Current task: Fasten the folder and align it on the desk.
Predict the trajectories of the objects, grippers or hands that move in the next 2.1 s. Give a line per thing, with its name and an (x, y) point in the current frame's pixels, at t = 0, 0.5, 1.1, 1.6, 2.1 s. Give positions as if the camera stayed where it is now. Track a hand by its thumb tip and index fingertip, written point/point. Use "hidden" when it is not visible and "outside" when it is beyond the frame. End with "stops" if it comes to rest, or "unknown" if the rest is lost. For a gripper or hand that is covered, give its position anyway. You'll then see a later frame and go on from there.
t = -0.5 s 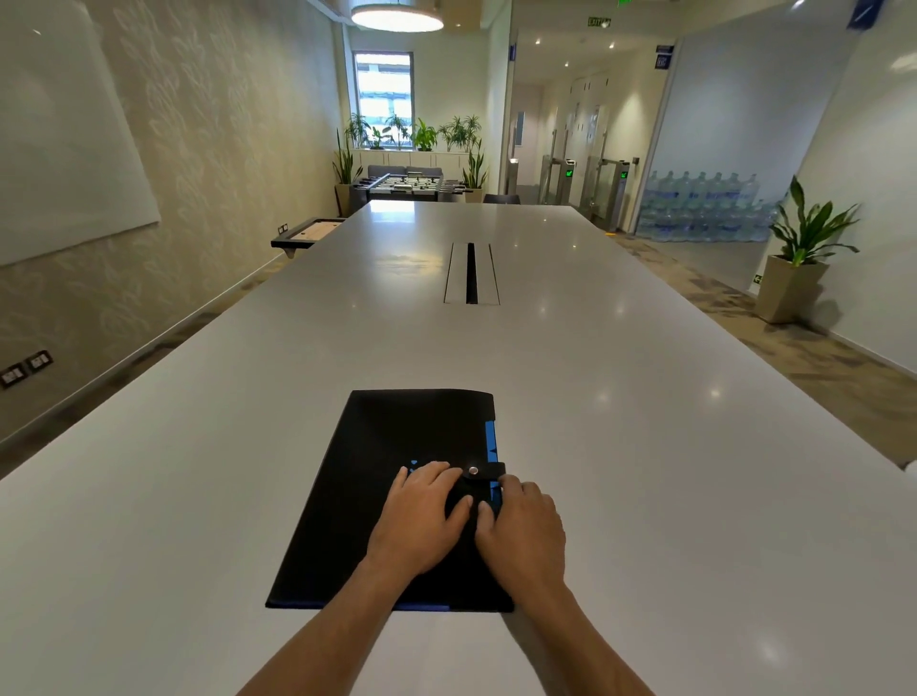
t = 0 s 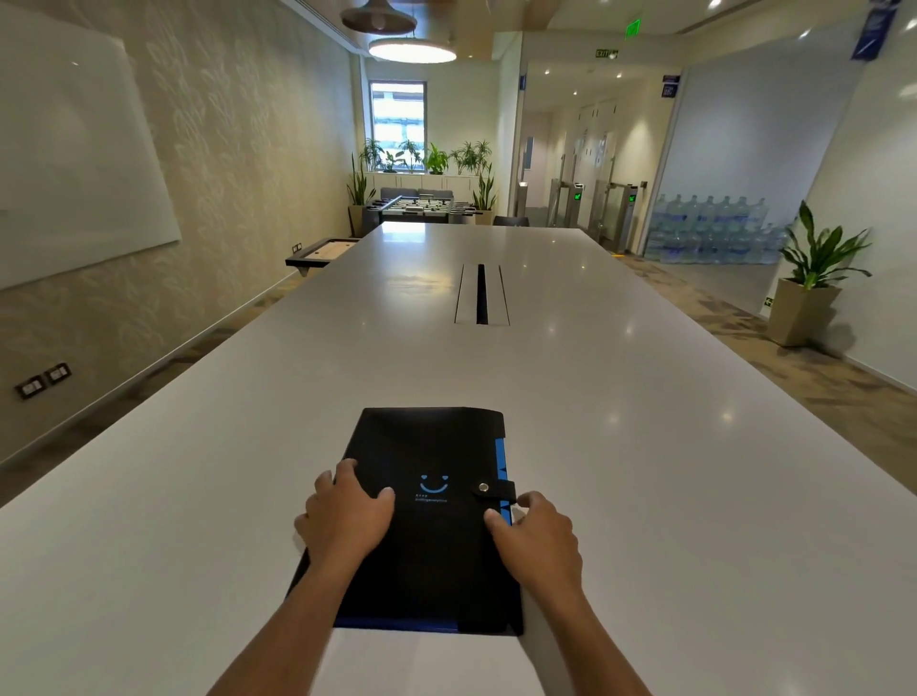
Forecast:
black folder with blue smiley: (424, 508) (447, 493) (446, 405) (427, 370) (428, 352)
left hand: (389, 485)/(351, 461) (381, 468)/(363, 448) (394, 421)/(384, 397) (388, 386)/(383, 372) (387, 361)/(387, 355)
right hand: (489, 506)/(514, 494) (501, 513)/(529, 480) (492, 446)/(520, 398) (462, 390)/(485, 366) (458, 367)/(473, 360)

